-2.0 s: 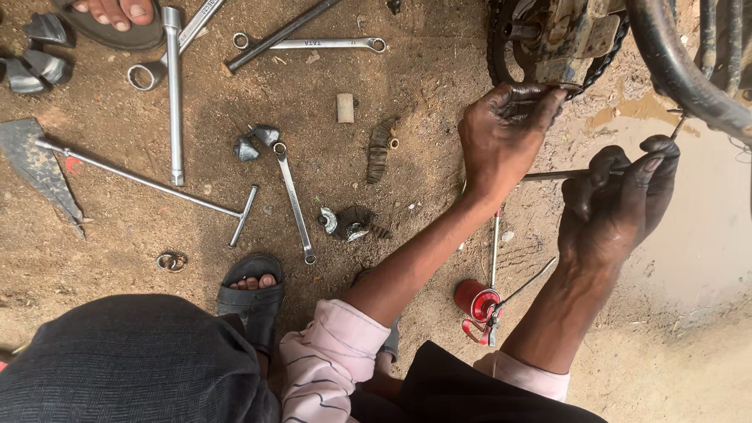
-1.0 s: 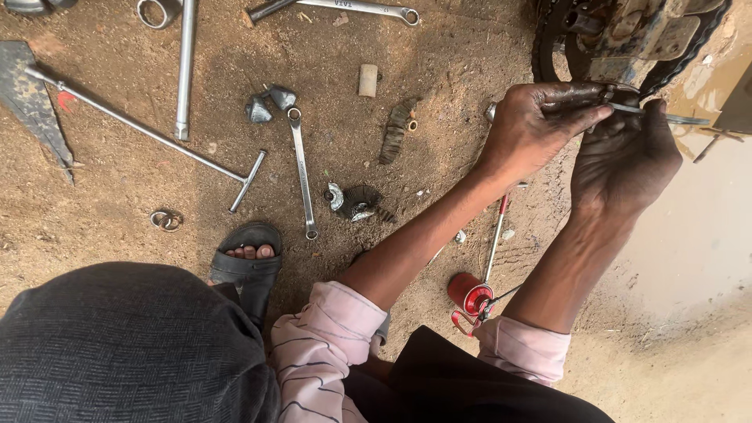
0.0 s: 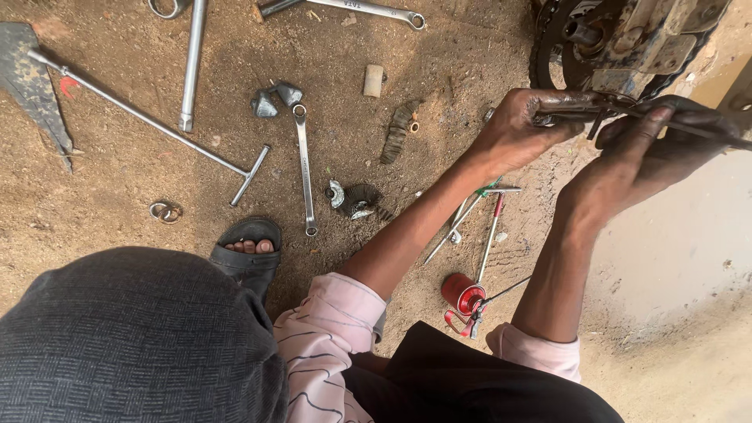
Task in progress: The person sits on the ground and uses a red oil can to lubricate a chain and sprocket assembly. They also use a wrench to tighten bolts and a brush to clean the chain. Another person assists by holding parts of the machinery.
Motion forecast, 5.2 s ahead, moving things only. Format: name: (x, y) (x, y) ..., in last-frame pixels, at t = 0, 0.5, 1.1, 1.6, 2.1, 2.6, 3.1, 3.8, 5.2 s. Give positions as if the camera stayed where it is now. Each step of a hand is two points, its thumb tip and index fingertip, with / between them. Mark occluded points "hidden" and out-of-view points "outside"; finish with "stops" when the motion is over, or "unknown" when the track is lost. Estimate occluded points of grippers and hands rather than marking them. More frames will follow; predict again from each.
small dark steel spanner: (681, 126) (551, 90) (655, 156) (684, 145) (666, 135) (628, 203) (691, 143) (652, 124) (633, 163)
left hand: (579, 127)/(579, 101) (539, 128)/(546, 123) (558, 116)/(572, 109) (600, 110)/(595, 103) (585, 129)/(581, 106) (626, 194)/(649, 182) (587, 130)/(570, 111) (600, 121)/(589, 112) (560, 155)/(559, 153)
right hand: (661, 101)/(669, 95) (523, 80)/(532, 81) (654, 145)/(642, 123) (720, 152)/(739, 146) (697, 132)/(738, 146) (572, 208)/(583, 185) (741, 162)/(725, 151) (690, 142)/(733, 164) (688, 161)/(706, 156)

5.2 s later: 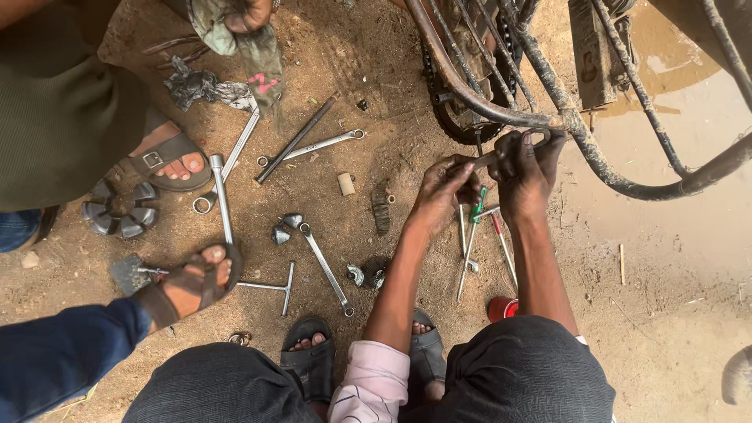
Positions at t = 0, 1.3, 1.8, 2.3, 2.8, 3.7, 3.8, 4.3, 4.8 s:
small dark steel spanner: (508, 149) (516, 133) (431, 142) (439, 169) (519, 131) (517, 136) (520, 137) (513, 151) (508, 163)
left hand: (465, 170)/(469, 168) (472, 153)/(466, 139) (452, 167)/(462, 149) (445, 173)/(458, 163) (469, 148)/(464, 142) (465, 148)/(451, 137) (455, 151)/(438, 136) (429, 168)/(445, 164) (466, 189)/(469, 169)
right hand: (521, 133)/(539, 122) (532, 126)/(544, 120) (417, 165)/(408, 153) (421, 168)/(434, 148) (542, 129)/(544, 130) (540, 129)/(563, 119) (505, 133)/(520, 120) (368, 174)/(373, 168) (503, 148)/(514, 143)

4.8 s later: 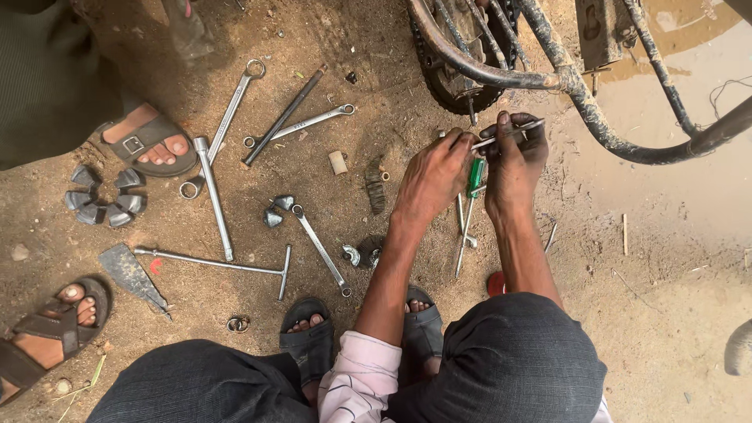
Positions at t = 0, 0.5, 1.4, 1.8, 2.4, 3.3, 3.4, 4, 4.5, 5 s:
small dark steel spanner: (508, 133) (513, 103) (507, 94) (514, 105) (510, 104) (502, 99) (498, 96) (450, 113) (450, 141) (526, 106)
left hand: (464, 163)/(467, 141) (467, 119)/(459, 101) (470, 118)/(462, 100) (467, 115)/(461, 99) (456, 116)/(457, 106) (457, 119)/(457, 109) (456, 121)/(455, 112) (422, 141)/(426, 126) (423, 146)/(439, 143) (461, 116)/(451, 104)
right hand: (503, 117)/(514, 111) (553, 90)/(564, 86) (533, 82)/(547, 79) (523, 93)/(544, 84) (528, 95)/(550, 80) (524, 92)/(587, 82) (517, 89)/(587, 85) (424, 148)/(408, 135) (445, 134)/(459, 122) (549, 94)/(556, 92)

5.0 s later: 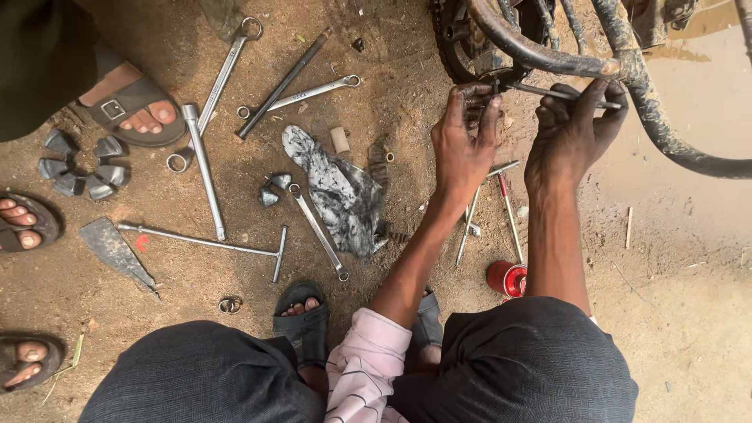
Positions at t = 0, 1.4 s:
small dark steel spanner: (564, 96) (528, 93)
left hand: (493, 102)/(482, 87) (478, 105)/(479, 94)
right hand: (595, 85)/(598, 83) (560, 89)/(553, 89)

